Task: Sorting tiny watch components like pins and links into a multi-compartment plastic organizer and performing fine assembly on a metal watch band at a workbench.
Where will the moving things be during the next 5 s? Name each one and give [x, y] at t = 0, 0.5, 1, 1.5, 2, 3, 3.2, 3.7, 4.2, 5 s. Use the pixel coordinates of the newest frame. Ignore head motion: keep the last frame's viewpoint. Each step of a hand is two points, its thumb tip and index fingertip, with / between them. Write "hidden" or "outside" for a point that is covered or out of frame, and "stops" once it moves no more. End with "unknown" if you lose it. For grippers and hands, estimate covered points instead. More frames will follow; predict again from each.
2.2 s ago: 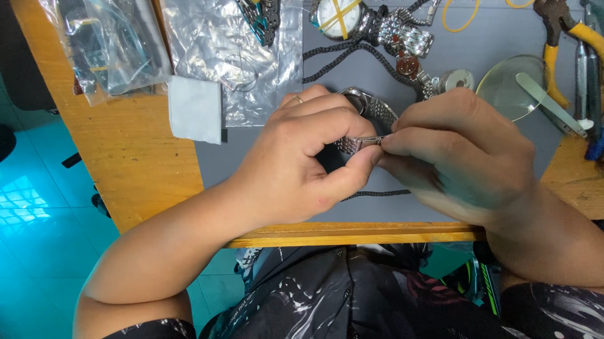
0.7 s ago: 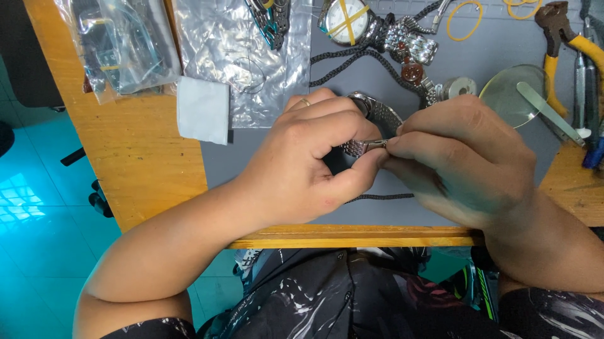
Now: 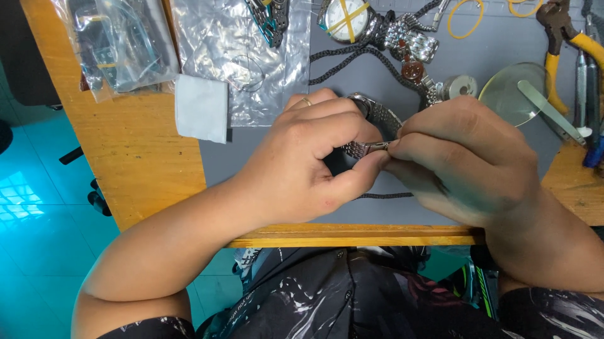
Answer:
silver metal-band wristwatch: [370, 126] [372, 127] [371, 126] [369, 129] [384, 128] [402, 118] [405, 121] [411, 124] [403, 120] [401, 123]
left hand: [383, 154]/[370, 151] [384, 153]/[379, 147] [385, 154]/[382, 146] [383, 153]/[380, 150] [395, 157]/[387, 152] [404, 171]/[397, 159] [406, 164]/[400, 152] [405, 159]/[395, 150] [399, 159]/[393, 145] [403, 159]/[398, 143]
right hand: [387, 158]/[395, 147] [389, 154]/[397, 145] [388, 157]/[398, 144] [394, 152]/[394, 149] [395, 164]/[406, 158] [416, 160]/[421, 151] [409, 151]/[421, 149] [417, 154]/[442, 145] [417, 151]/[423, 158] [406, 162]/[415, 157]

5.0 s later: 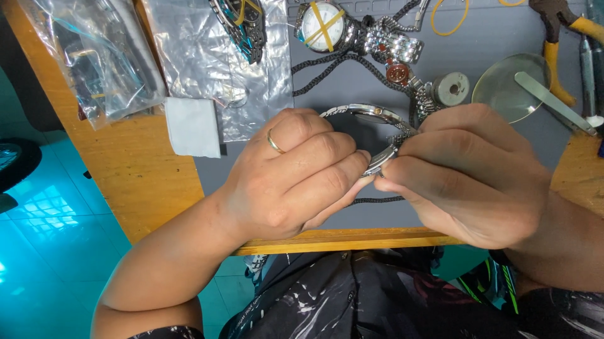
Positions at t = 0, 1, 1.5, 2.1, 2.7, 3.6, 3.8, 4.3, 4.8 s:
silver metal-band wristwatch: [368, 137] [365, 143] [367, 140] [365, 135] [366, 133] [365, 136] [362, 134] [359, 135] [357, 145]
left hand: [366, 177]/[365, 158] [362, 181]/[360, 160] [361, 178]/[363, 154] [366, 172]/[362, 154] [352, 169]/[359, 150] [353, 167]/[357, 152] [358, 161]/[354, 153] [357, 165]/[354, 159] [355, 154]/[357, 160]
right hand: [380, 174]/[388, 169] [375, 175]/[387, 167] [384, 164]/[389, 168] [378, 175]/[385, 163] [373, 157]/[387, 161] [380, 188]/[380, 166] [368, 168]/[378, 161] [366, 179]/[375, 156] [366, 161]/[369, 133]

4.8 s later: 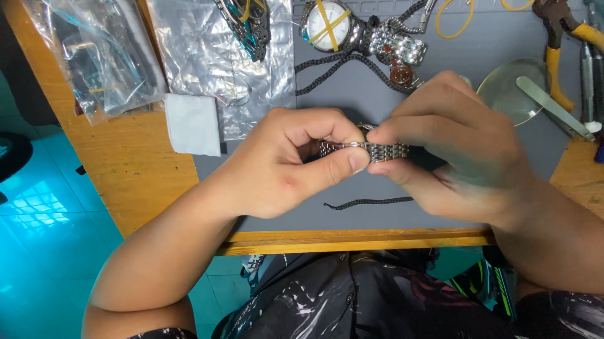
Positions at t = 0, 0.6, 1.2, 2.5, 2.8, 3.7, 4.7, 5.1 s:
silver metal-band wristwatch: [364, 148] [360, 146] [362, 140] [355, 148] [350, 152] [356, 145] [388, 147] [387, 147]
steel tweezers: [553, 107] [553, 107] [553, 107] [553, 107] [553, 107] [553, 107] [553, 107] [549, 121]
left hand: [362, 157]/[364, 163] [356, 156]/[375, 144] [345, 158]/[352, 166] [354, 175]/[359, 177] [349, 182]/[349, 186] [354, 169]/[343, 175] [386, 165]/[366, 172] [383, 167]/[364, 174]
right hand: [372, 164]/[376, 137] [371, 167]/[374, 142] [377, 178]/[380, 153] [373, 187]/[371, 168] [369, 195]/[366, 177] [367, 208]/[392, 126] outside [596, 126]/outside

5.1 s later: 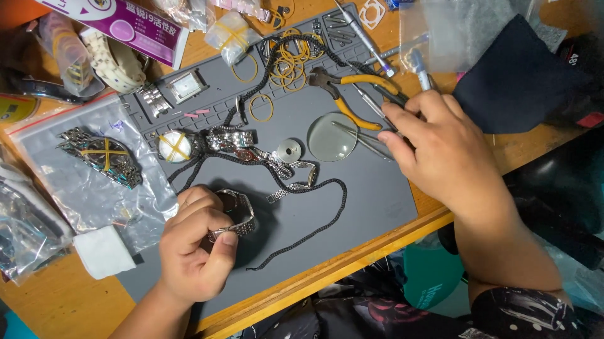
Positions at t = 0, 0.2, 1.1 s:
right hand: [386, 136]/[384, 105] [401, 117]/[401, 91] [430, 105]/[420, 88]

